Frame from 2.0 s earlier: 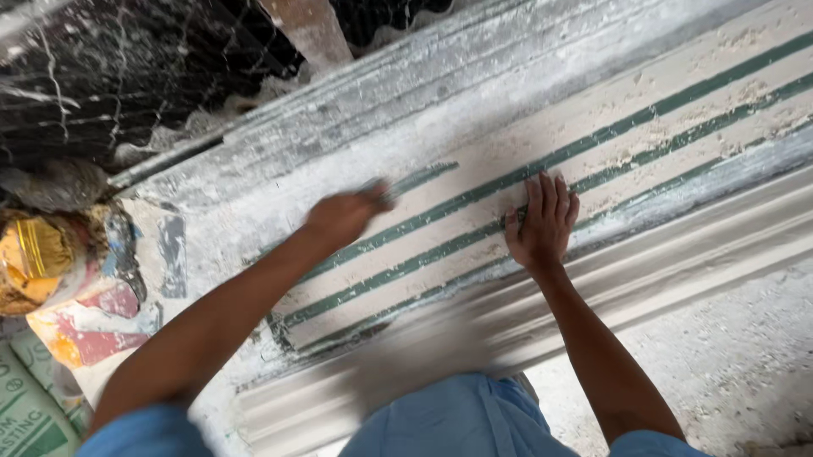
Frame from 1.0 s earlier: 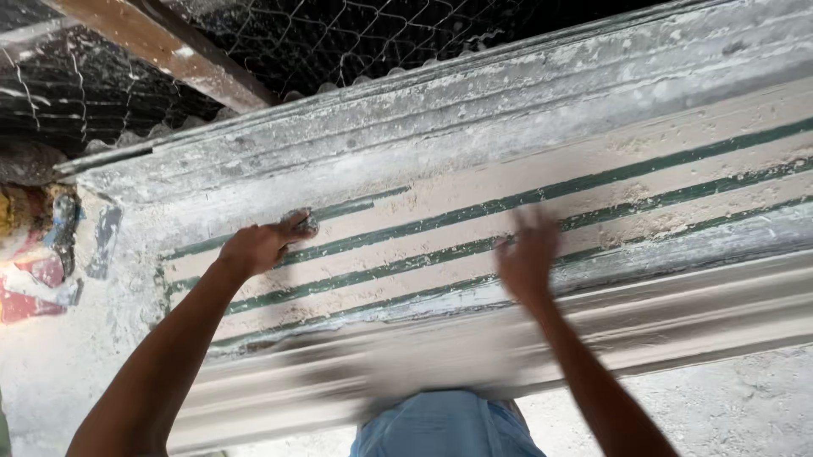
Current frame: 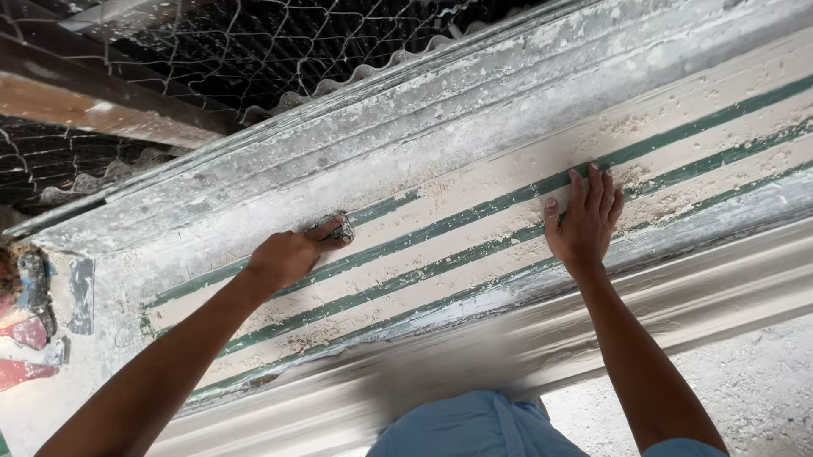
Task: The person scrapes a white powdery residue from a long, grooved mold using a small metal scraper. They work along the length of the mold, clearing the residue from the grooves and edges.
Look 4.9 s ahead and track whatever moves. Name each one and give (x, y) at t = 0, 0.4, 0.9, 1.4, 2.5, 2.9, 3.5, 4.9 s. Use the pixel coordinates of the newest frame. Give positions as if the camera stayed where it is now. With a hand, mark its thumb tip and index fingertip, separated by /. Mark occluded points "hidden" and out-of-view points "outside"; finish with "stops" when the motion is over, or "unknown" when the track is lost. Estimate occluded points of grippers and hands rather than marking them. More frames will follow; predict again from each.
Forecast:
small metal scraper: (337, 230) (378, 204) (423, 188) (465, 163) (437, 183) (492, 157) (485, 165) (511, 173)
left hand: (324, 245)/(360, 236) (361, 230)/(388, 222) (406, 208)/(436, 200) (457, 176)/(480, 175) (422, 197)/(452, 198) (473, 175)/(493, 178) (477, 183)/(493, 176) (500, 203)/(526, 185)
right hand: (553, 199)/(577, 172) (554, 199)/(574, 171) (557, 199)/(578, 171) (556, 199)/(579, 172) (547, 204)/(569, 176) (544, 205)/(566, 176) (544, 204)/(565, 176) (757, 173)/(762, 146)

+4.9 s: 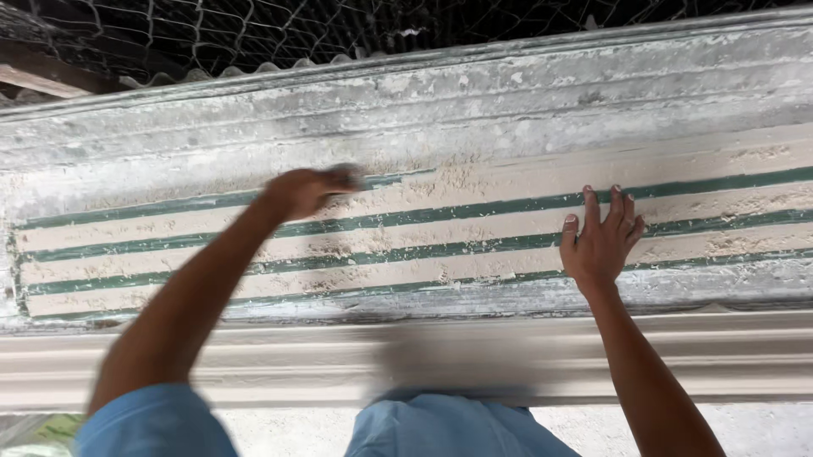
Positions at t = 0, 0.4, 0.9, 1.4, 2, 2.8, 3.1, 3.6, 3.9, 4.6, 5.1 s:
small metal scraper: (346, 179) (333, 200) (366, 186) (390, 180) (450, 160) (486, 169) (502, 166) (557, 168) (546, 165) (632, 157) (657, 148)
left hand: (331, 206)/(361, 193) (325, 216)/(359, 209) (361, 203)/(377, 197) (382, 190)/(415, 188) (457, 183)/(458, 176) (472, 190)/(503, 181) (476, 181)/(491, 180) (531, 180)/(563, 185) (521, 184)/(546, 180) (603, 168)/(634, 151) (629, 159)/(658, 161)
right hand: (572, 221)/(585, 196) (574, 220)/(586, 194) (572, 215)/(584, 190) (574, 216)/(587, 192) (577, 214)/(592, 190) (631, 219)/(640, 190) (743, 192)/(763, 165) (750, 198)/(764, 170) (756, 197)/(776, 173) (759, 205)/(774, 181) (750, 205)/(768, 182)

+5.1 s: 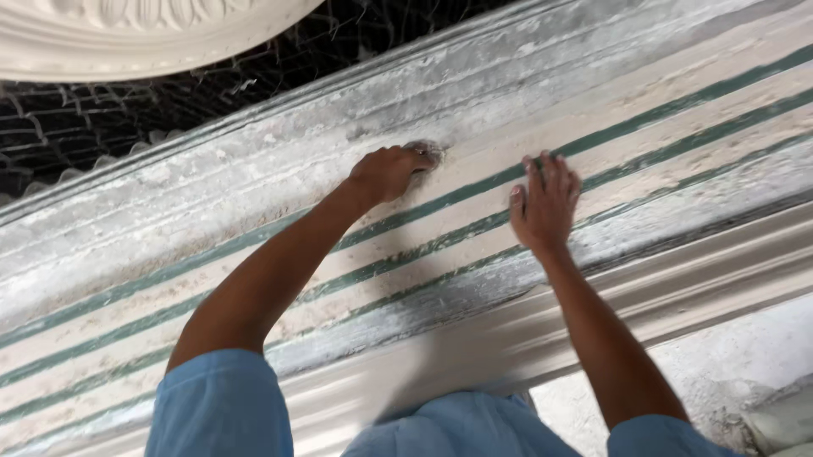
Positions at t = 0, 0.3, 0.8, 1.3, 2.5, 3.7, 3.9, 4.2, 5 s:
small metal scraper: (423, 155) (328, 215) (343, 203) (359, 194) (484, 243) (484, 167) (556, 133) (486, 170) (544, 154)
long green grooved mold with white plaster: (406, 239) (406, 239) (406, 239) (406, 239) (486, 209) (541, 203) (546, 201) stops
left hand: (400, 173)/(431, 166) (314, 222)/(356, 208) (327, 221)/(355, 198) (334, 211)/(375, 204) (489, 270)/(487, 236) (466, 182)/(499, 174) (535, 145)/(561, 140) (470, 185)/(497, 172) (516, 168)/(543, 165)
right hand: (515, 186)/(527, 159) (517, 183)/(530, 155) (510, 185)/(524, 157) (496, 190)/(510, 163) (597, 101)/(595, 88) (705, 128)/(721, 100) (709, 127)/(720, 102) (705, 125)/(717, 99) (703, 130)/(712, 106)

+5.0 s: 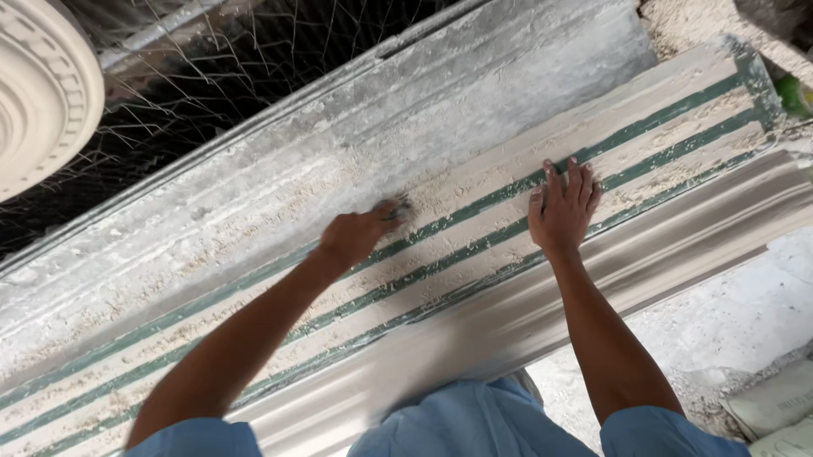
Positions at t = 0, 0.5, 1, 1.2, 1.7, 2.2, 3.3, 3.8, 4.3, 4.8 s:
small metal scraper: (398, 211) (415, 193) (367, 218) (341, 226) (373, 209) (405, 194) (516, 145) (530, 126) (538, 123) (515, 142)
long green grooved mold with white plaster: (400, 264) (401, 257) (386, 262) (393, 256) (403, 256) (448, 234) (473, 223) (482, 215) (492, 210) (489, 209)
left hand: (368, 228)/(399, 222) (397, 212)/(417, 204) (351, 231)/(373, 224) (329, 243)/(356, 233) (370, 215)/(376, 194) (394, 204)/(426, 196) (502, 163)/(526, 155) (518, 145)/(544, 137) (523, 143)/(546, 130) (484, 166)/(524, 155)
right hand: (540, 184)/(550, 158) (533, 183)/(543, 157) (531, 182)/(541, 154) (530, 185)/(542, 158) (530, 187)/(547, 159) (551, 180)/(570, 150) (768, 78)/(793, 63) (774, 73)/(798, 58) (781, 82)/(803, 67) (781, 85)/(802, 68)

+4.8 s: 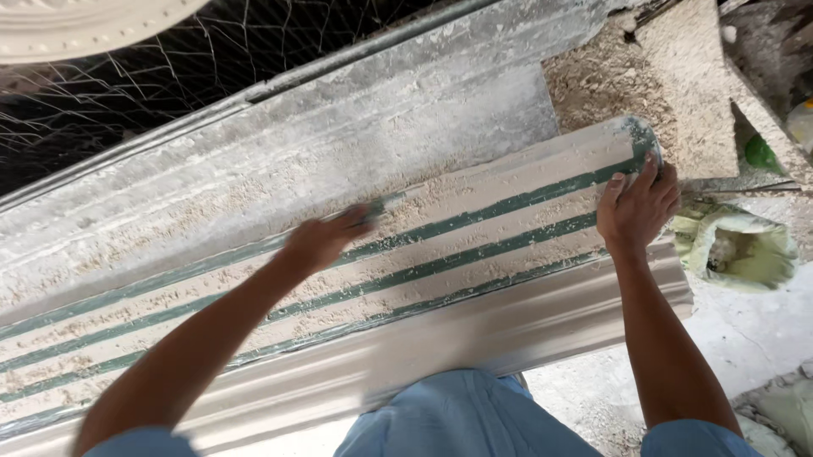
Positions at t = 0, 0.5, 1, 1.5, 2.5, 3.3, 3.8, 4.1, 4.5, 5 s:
small metal scraper: (370, 212) (371, 212) (384, 213) (353, 231) (408, 216) (443, 201) (452, 189) (547, 151) (603, 144) (509, 162)
long green grooved mold with white plaster: (343, 277) (341, 282) (344, 283) (348, 294) (346, 297) (370, 285) (386, 269) (370, 277) (365, 267) (388, 265)
left hand: (336, 235)/(378, 226) (351, 229)/(389, 220) (367, 226)/(395, 217) (333, 241)/(372, 228) (392, 225)/(423, 221) (418, 218)/(447, 214) (435, 203)/(458, 199) (535, 173)/(545, 162) (587, 158)/(592, 154) (495, 182)/(517, 171)
right hand: (619, 176)/(649, 157) (613, 174)/(643, 156) (606, 177)/(635, 155) (602, 185)/(628, 165) (597, 183)/(620, 164) (603, 186)/(632, 165) (595, 183)/(628, 161) (592, 182)/(623, 158) (592, 180)/(624, 161) (598, 179)/(628, 158)

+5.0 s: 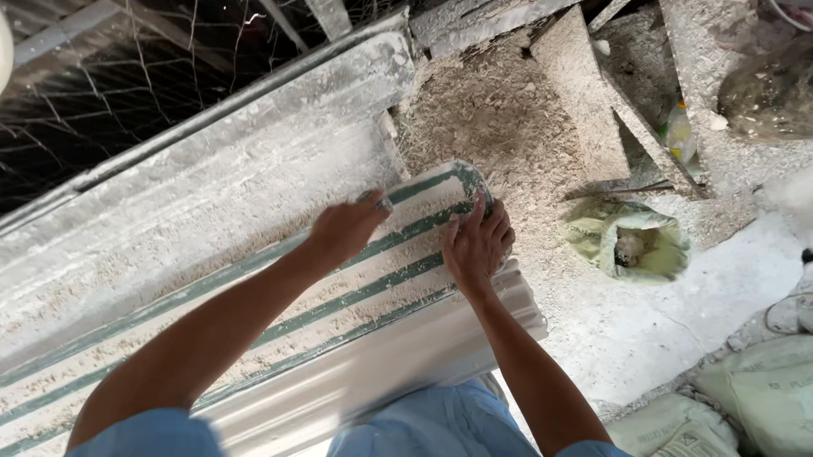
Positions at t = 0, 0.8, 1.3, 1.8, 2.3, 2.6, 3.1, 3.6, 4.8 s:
small metal scraper: (380, 202) (412, 196) (475, 177) (281, 241) (336, 205) (206, 304) (135, 358) outside outside
long green grooved mold with white plaster: (273, 311) (292, 315) (271, 325) (264, 328) (265, 336) (249, 350) (210, 371) (182, 399) (182, 399)
left hand: (368, 222)/(389, 209) (398, 214)/(421, 206) (466, 183)/(481, 176) (286, 251)/(279, 241) (325, 220)/(326, 217) (199, 307)/(198, 311) (142, 364)/(141, 369) outside outside
right hand: (459, 216)/(486, 193) (465, 222)/(488, 198) (465, 216)/(489, 193) (463, 208)/(490, 184) (460, 206)/(483, 179) (452, 200)/(478, 174) (440, 185)/(460, 158) (362, 307)/(365, 299) outside

